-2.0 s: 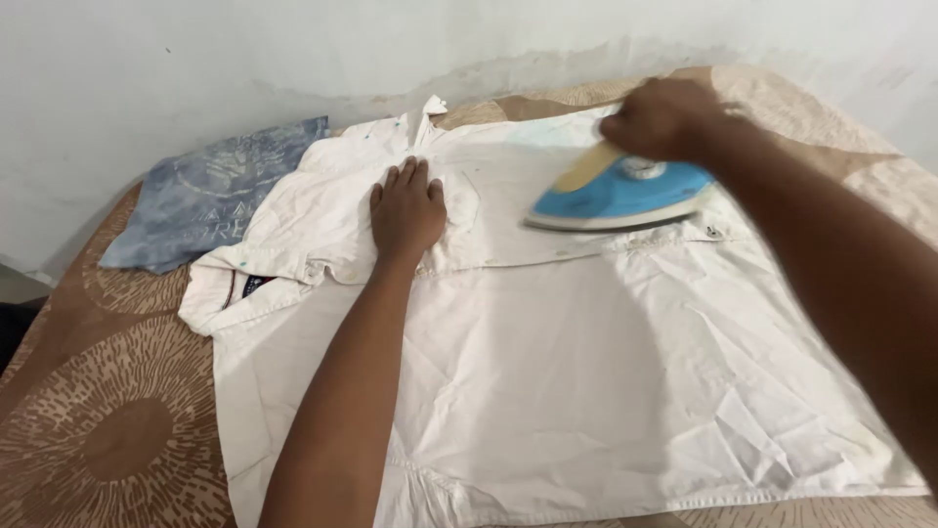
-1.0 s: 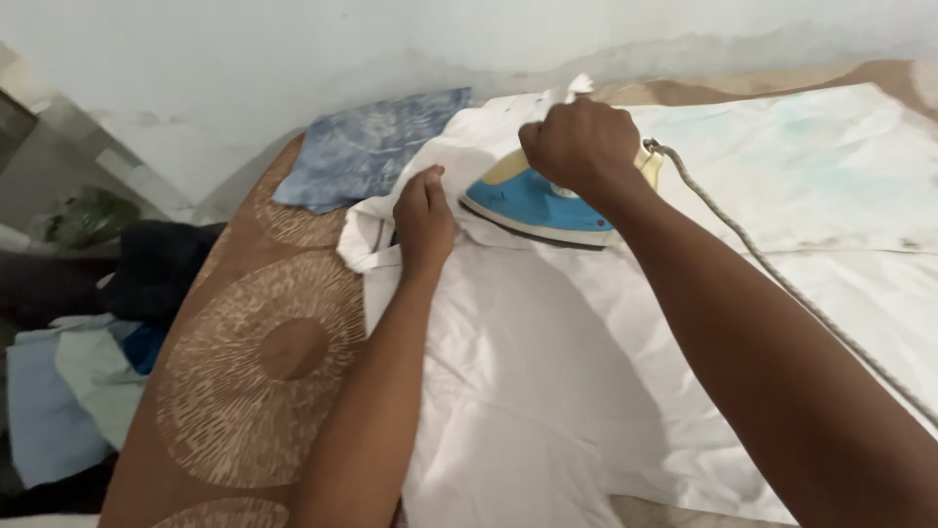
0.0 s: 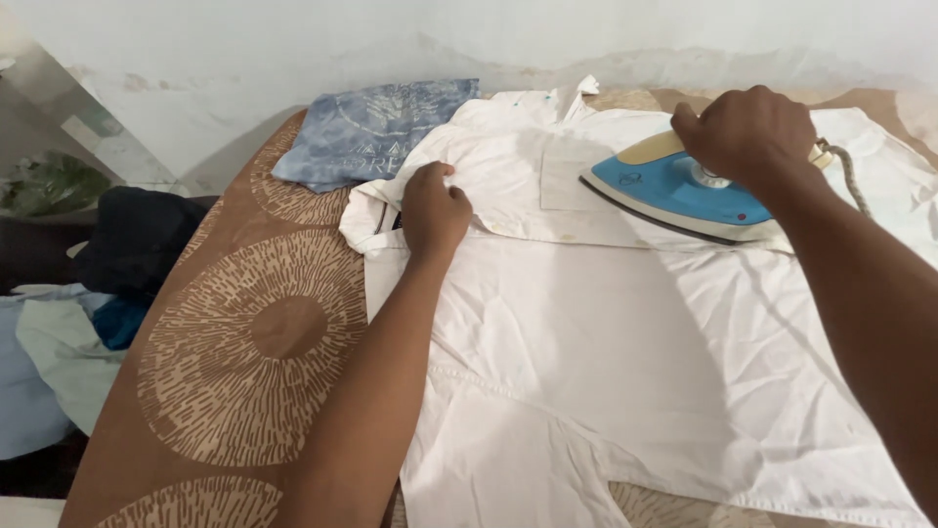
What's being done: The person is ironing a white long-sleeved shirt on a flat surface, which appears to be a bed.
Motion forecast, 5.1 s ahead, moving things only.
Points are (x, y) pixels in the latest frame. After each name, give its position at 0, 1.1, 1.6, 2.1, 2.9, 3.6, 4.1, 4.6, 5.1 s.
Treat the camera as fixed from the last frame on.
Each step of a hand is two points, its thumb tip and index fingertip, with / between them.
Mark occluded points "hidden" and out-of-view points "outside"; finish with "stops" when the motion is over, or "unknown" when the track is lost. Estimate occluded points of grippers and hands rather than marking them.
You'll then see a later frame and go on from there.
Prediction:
blue and cream clothes iron: (692, 194) (540, 153) (789, 220) (753, 223) stops
white button-up shirt: (638, 276) (613, 269) (621, 269) (634, 273) (606, 271) (608, 274) (607, 275) (611, 274) (618, 280)
left hand: (451, 189)/(449, 172) (370, 152)/(380, 148) (336, 216)/(330, 209) (387, 249)/(383, 232) (346, 212)/(357, 208) (365, 216)/(349, 174) (373, 223)/(360, 179) (350, 228)/(358, 205) (367, 245)/(382, 231)
right hand: (682, 109)/(714, 157) (530, 74)/(569, 114) (824, 162)/(798, 197) (775, 82)/(766, 85) (402, 237)/(401, 216) (390, 262)/(393, 234) (392, 258)/(404, 236) (396, 260)/(408, 242) (455, 209)/(450, 199)

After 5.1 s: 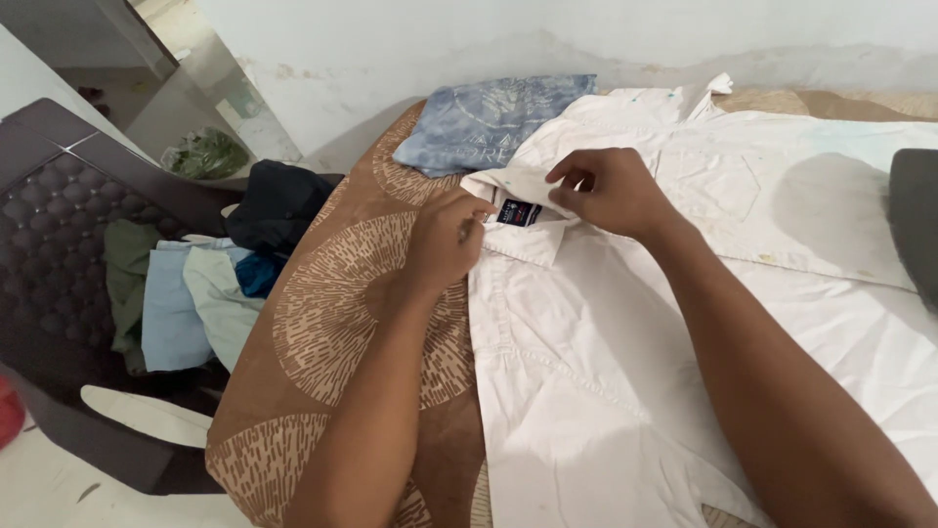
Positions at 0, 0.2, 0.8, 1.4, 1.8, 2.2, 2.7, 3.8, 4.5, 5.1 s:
left hand: (471, 220)/(487, 208) (488, 232)/(491, 224) (494, 242)/(496, 222) (512, 252)/(521, 233) (528, 250)/(536, 241) (520, 242)/(523, 229) (470, 197)/(463, 167) (512, 157)/(509, 157) (478, 178)/(504, 163) (541, 224)/(533, 213)
right hand: (560, 192)/(555, 182) (569, 214)/(542, 192) (584, 197)/(573, 171) (578, 173)/(590, 162) (572, 177)/(578, 170) (562, 180)/(571, 164) (559, 180)/(566, 156) (552, 189)/(566, 171) (566, 209)/(545, 206) (567, 200)/(557, 190)

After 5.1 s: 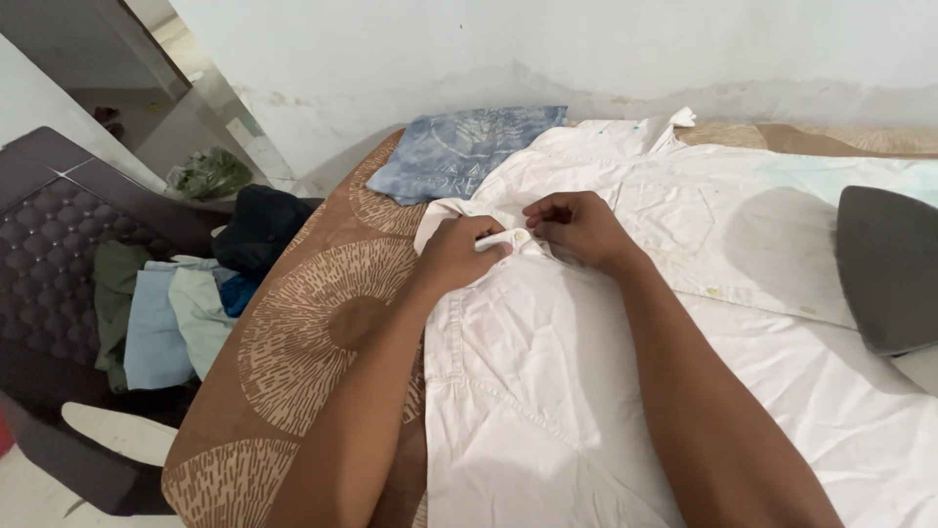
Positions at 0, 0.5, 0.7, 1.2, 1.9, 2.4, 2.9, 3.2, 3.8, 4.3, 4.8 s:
left hand: (511, 250)/(505, 239) (514, 250)/(501, 243) (512, 236)/(500, 235) (511, 255)/(502, 248) (515, 239)/(502, 233) (504, 247)/(498, 226) (491, 236)/(508, 228) (478, 233)/(494, 227) (421, 248)/(441, 225) (443, 256)/(448, 245) (442, 245)/(442, 242)
right hand: (538, 227)/(529, 217) (539, 251)/(528, 231) (544, 233)/(533, 225) (541, 247)/(527, 225) (534, 227)/(530, 217) (528, 240)/(520, 227) (556, 212)/(539, 204) (515, 221)/(511, 185) (493, 253)/(508, 205) (475, 267)/(473, 252) (482, 283)/(485, 275)

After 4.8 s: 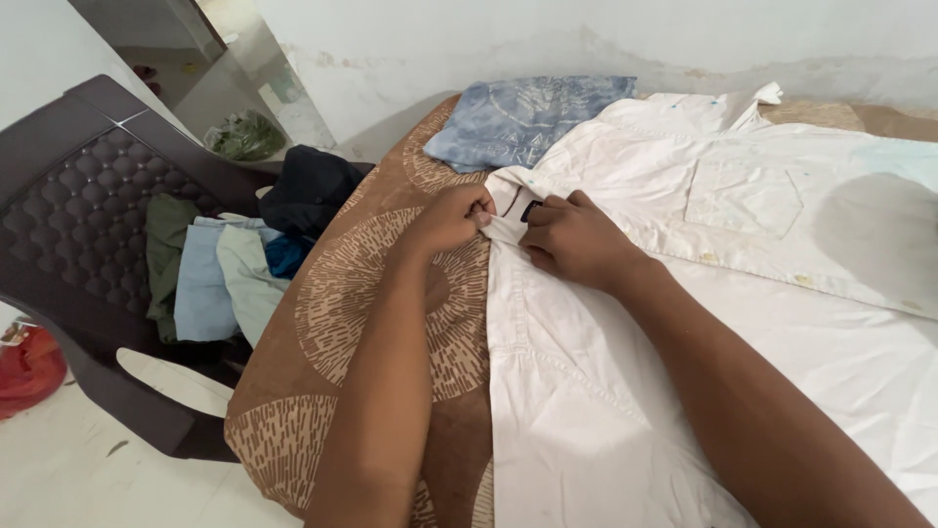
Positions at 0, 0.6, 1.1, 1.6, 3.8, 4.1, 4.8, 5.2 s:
blue and cream clothes iron: outside outside outside outside outside (789, 231) (594, 219) (586, 239)
left hand: (488, 220)/(489, 216) (540, 233)/(539, 219) (563, 222)/(538, 203) (510, 209)/(504, 175) (571, 225)/(554, 189) (575, 225)/(533, 182) (485, 208)/(474, 188) (491, 239)/(458, 201)
right hand: (531, 259)/(534, 252) (584, 214)/(577, 185) (575, 223)/(571, 215) (548, 231)/(551, 189) unknown

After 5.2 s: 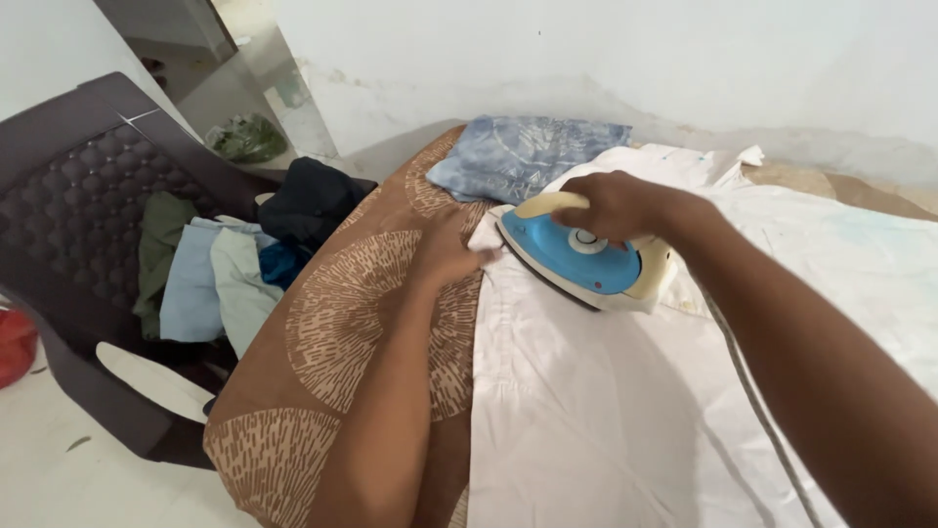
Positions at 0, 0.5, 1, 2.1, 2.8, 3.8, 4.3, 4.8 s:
blue and cream clothes iron: (583, 254) (561, 252) (530, 229) (558, 294) (665, 368) (667, 266) (604, 245) (645, 214)
left hand: (494, 247)/(465, 209) (492, 273)/(461, 205) (448, 227)/(446, 192) (455, 205)/(464, 190) (511, 225)/(507, 190) (526, 238)/(514, 200) stops
right hand: (551, 216)/(563, 206) (530, 216)/(541, 211) (499, 193)/(519, 192) (527, 251)/(542, 240) (631, 324)/(641, 298) (637, 227)/(637, 202) (583, 206)/(588, 181) (624, 169)/(635, 143)

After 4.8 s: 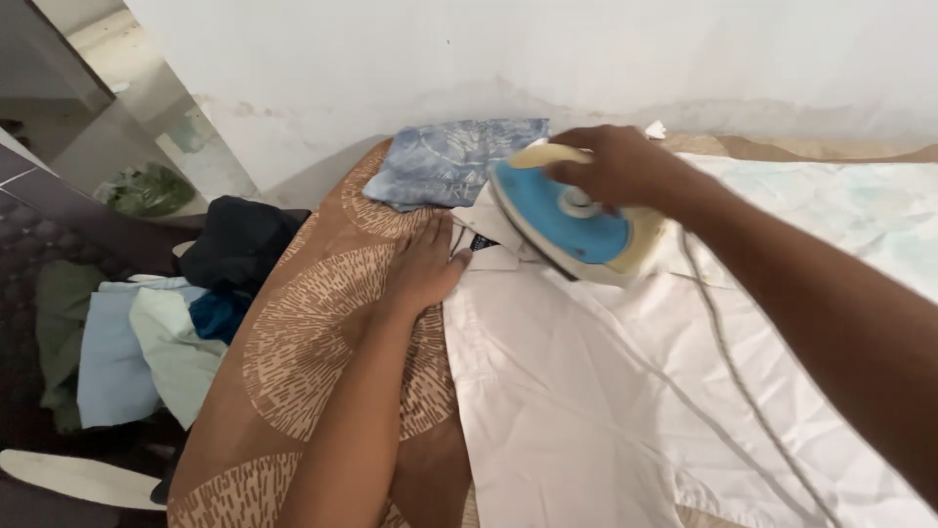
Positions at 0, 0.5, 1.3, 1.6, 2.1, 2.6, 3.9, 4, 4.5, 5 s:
blue and cream clothes iron: (575, 217) (688, 277) (636, 279) (607, 260) (676, 286) (643, 264) (689, 219) (679, 199) (799, 257) (774, 235)
white button-up shirt: (682, 311) (682, 311) (692, 308) (702, 306) (705, 322) (706, 311) (699, 299) stops
left hand: (467, 251)/(444, 213) (465, 248)/(454, 213) (527, 262)/(532, 244) (529, 255)/(536, 246) (527, 261)/(530, 255) (549, 270)/(541, 257) (632, 239)/(628, 203) (632, 237)/(628, 201) (659, 235)/(637, 198) (690, 228)/(672, 191)
right hand: (547, 177)/(553, 149) (660, 238)/(661, 209) (608, 244)/(601, 223) (579, 220)/(576, 199) (649, 249)/(644, 222) (629, 224)/(630, 193) (679, 170)/(695, 149) (671, 154)/(687, 129) (769, 215)/(772, 205) (763, 188)/(781, 168)

